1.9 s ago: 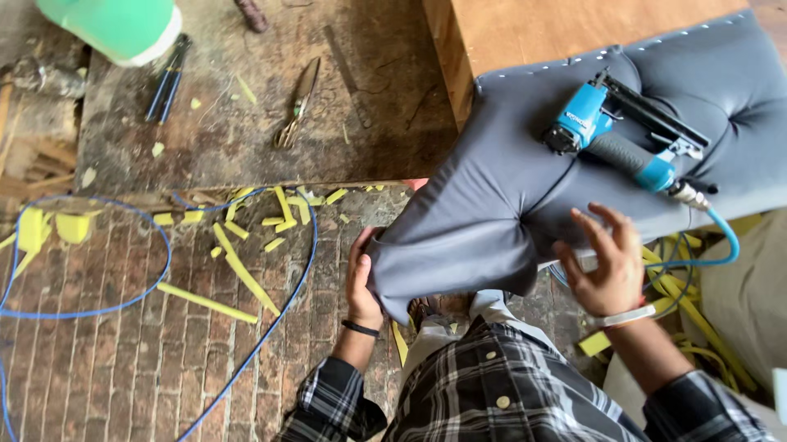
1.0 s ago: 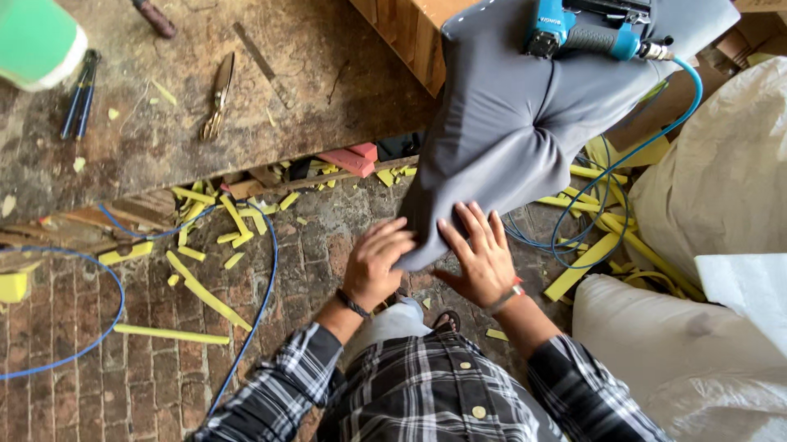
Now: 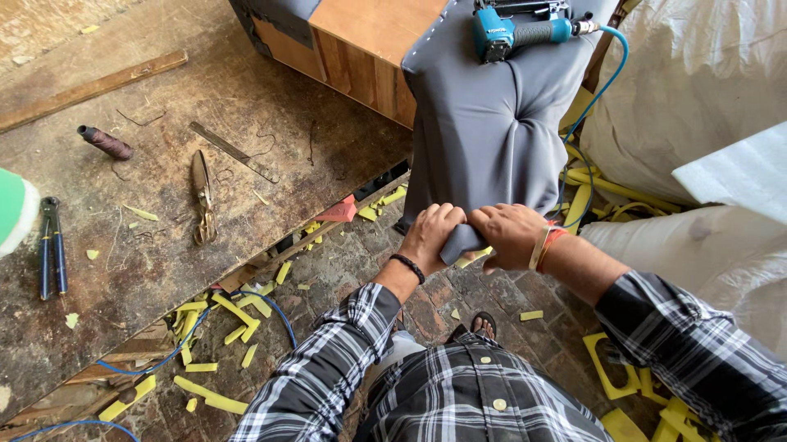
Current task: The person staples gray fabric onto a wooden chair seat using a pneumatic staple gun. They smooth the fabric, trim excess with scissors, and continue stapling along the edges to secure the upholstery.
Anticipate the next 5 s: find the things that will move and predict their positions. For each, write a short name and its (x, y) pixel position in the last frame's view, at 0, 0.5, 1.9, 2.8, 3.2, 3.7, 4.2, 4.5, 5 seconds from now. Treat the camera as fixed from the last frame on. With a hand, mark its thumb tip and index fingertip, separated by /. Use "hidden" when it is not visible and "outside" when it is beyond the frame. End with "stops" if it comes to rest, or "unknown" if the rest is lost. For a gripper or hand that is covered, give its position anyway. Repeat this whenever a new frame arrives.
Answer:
blue pneumatic staple gun: (523, 25) (523, 25) (523, 25) (523, 25) (523, 25) (523, 25) (523, 25) (523, 25) (377, 94)
gray upholstery fabric: (492, 123) (497, 126) (490, 107) (476, 98) (456, 97) (439, 90) (439, 90) (448, 108) (460, 111)
left hand: (472, 249)/(459, 221) (463, 236)/(465, 239) (471, 265)/(481, 255) (412, 194)/(420, 207) (379, 200)/(376, 213) (390, 210)/(389, 220) (390, 212)/(390, 222) (397, 208)/(396, 219) (396, 206)/(395, 219)
right hand: (488, 268)/(474, 224) (497, 260)/(492, 247) (504, 228)/(516, 201) (445, 234)/(411, 202) (446, 229)/(406, 208) (421, 158)/(392, 142) (415, 136)/(383, 122) (463, 66)/(467, 54) (383, 128)/(395, 108)

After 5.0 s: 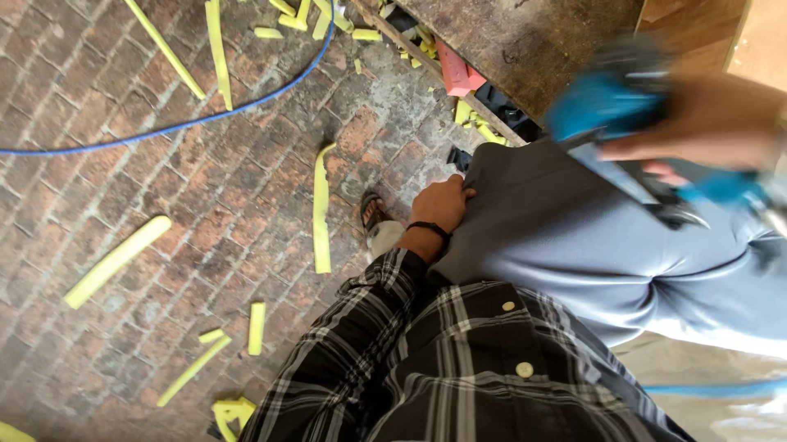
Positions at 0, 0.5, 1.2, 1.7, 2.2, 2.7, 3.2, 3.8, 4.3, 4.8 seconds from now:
blue pneumatic staple gun: (646, 135) (510, 149) (487, 149) outside outside outside stops
gray upholstery fabric: (627, 246) (629, 233) (613, 236) (629, 256) (745, 330) (736, 334) (705, 330) (711, 327) (733, 316) (727, 297)
left hand: (472, 190)/(456, 191) (467, 199)/(452, 200) (449, 199)/(449, 192) (480, 222)/(473, 186) (594, 376)/(603, 294) (576, 245)/(576, 238) (568, 250)/(568, 242) (565, 243)/(568, 241) (573, 245)/(580, 240) (589, 324)/(603, 286)
right hand: (587, 160)/(623, 169) (481, 175)/(511, 171) (464, 178)/(495, 174) (713, 207)/(784, 207) (775, 286)/outside (639, 290)/(703, 252) (545, 298)/(581, 261) (594, 307)/(609, 276) (604, 301)/(607, 307) (600, 284)/(604, 292)

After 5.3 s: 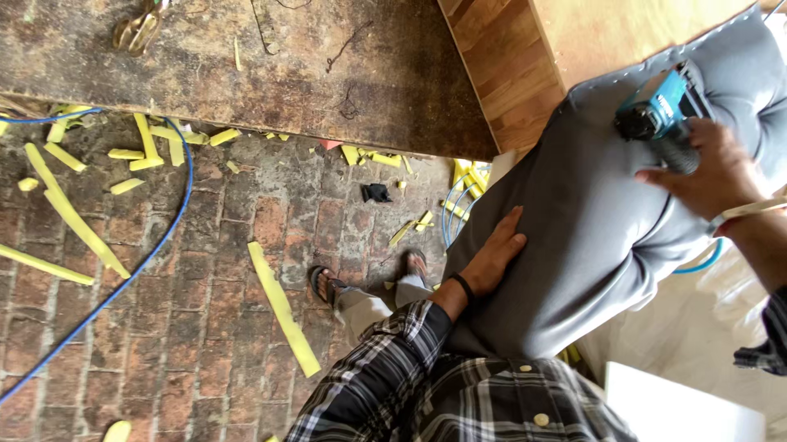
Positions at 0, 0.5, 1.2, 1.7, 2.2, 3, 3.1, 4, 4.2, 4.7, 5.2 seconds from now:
blue pneumatic staple gun: (667, 123) (598, 107) (510, 148) (505, 173) (483, 193) (467, 231) (465, 226) (661, 181) (666, 186) (673, 139) (660, 129)
gray upholstery fabric: (609, 215) (601, 222) (585, 228) (574, 245) (559, 253) (548, 269) (546, 273) (635, 255) stops
left hand: (522, 239)/(519, 208) (530, 224)/(536, 204) (535, 221)/(533, 199) (506, 257)/(508, 231) (482, 273)/(493, 254) (446, 293)/(462, 287) (443, 290)/(459, 286) (473, 288)/(471, 258) (547, 273)/(551, 221) (530, 298)/(537, 244) (440, 273)/(439, 261)
right hand: (644, 180)/(693, 125) (587, 123)/(611, 114) (501, 176)/(518, 162) (491, 189)/(509, 176) (472, 215)/(491, 201) (449, 247)/(469, 233) (446, 245)/(467, 231) (603, 201)/(658, 159) (596, 200)/(658, 155) (583, 159)/(657, 114) (582, 149)/(653, 104)

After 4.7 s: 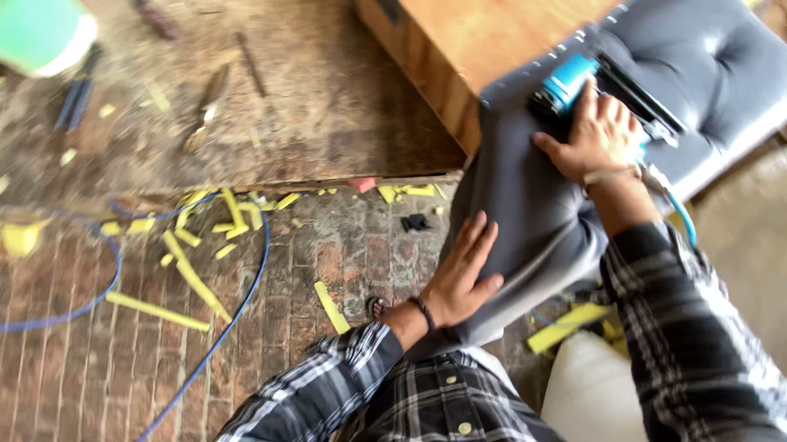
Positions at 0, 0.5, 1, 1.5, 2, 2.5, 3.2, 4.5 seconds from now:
blue pneumatic staple gun: (596, 96) (589, 90) (634, 153) stops
large brass-handled scissors: (208, 108) (208, 108) (211, 109) (281, 165) (377, 291) (361, 363) (380, 353) (435, 334)
gray upholstery fabric: (559, 184) (559, 184) (559, 184) (559, 184) (559, 184) (559, 184) (482, 301) (534, 279)
left hand: (499, 279)/(491, 225) (413, 268)/(417, 259) (239, 142)/(226, 122) (301, 188)/(296, 193) (385, 326)/(380, 325) (418, 323)/(432, 316) (420, 322)/(425, 317) (416, 319)/(419, 313)
right hand: (534, 139)/(595, 77) (532, 130)/(592, 69) (465, 224)/(526, 190) (318, 283)/(324, 270) (334, 333)/(351, 313) (330, 363)/(325, 372) (355, 342)/(352, 345) (423, 352)/(420, 378)

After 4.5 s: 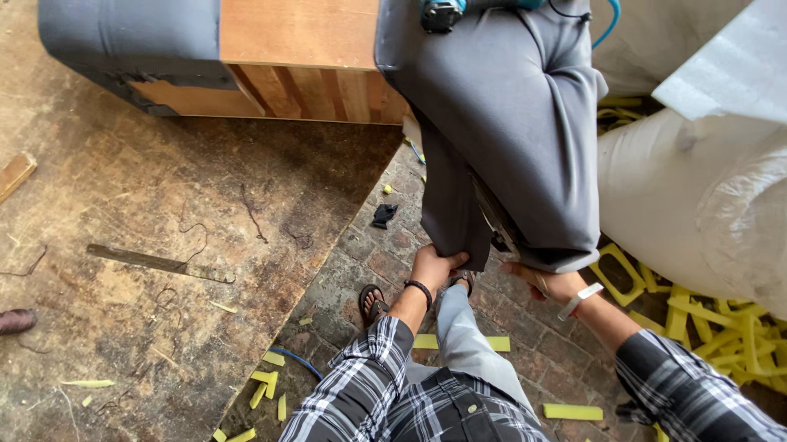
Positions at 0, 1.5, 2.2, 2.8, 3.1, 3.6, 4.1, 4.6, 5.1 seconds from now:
large brass-handled scissors: (504, 239) (462, 184) (442, 165) (388, 196) (273, 253) (134, 291) (152, 285) stops
gray upholstery fabric: (516, 123) (518, 75) (508, 74) (498, 78) stops
gray fabric scrap: hidden (448, 205) (404, 215) (375, 263) (332, 276) (369, 279) (405, 282) (405, 282) hidden
left hand: (466, 255)/(460, 250) (426, 255)/(416, 249) (387, 267)/(373, 259) (349, 290)/(340, 284) (287, 324)/(274, 321) (240, 360)/(232, 352) (365, 261)/(365, 249) (476, 187)/(472, 172) (555, 114)/(502, 78)
right hand: (505, 265)/(522, 282) (466, 204)/(487, 226) (441, 193)/(463, 213) (403, 229)/(421, 239) (301, 274)/(326, 269) (192, 322)/(185, 312) (474, 177)/(474, 170) (581, 78)/(561, 105) (573, 88)/(566, 89)

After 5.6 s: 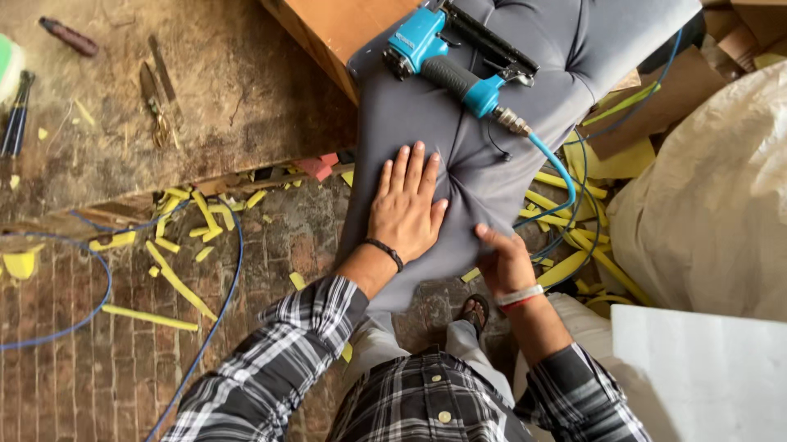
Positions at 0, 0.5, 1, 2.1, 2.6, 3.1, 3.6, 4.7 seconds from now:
gray upholstery fabric: (467, 166) (460, 167) (459, 158) (451, 145) (457, 144) (456, 152) (435, 142) (428, 131)
left hand: (443, 202)/(433, 153) (433, 190)/(437, 170) (451, 192)/(449, 195) (420, 181)/(428, 163) (437, 177)/(447, 162) (446, 185)/(447, 178) (438, 233)/(434, 196) (397, 224)/(415, 199)
right hand: (481, 227)/(470, 212) (480, 204)/(471, 201) (479, 210)/(481, 236) (462, 206)/(461, 193) (460, 188)/(459, 185) (468, 209)/(477, 198) (460, 201)/(468, 194) (450, 200)/(454, 200)

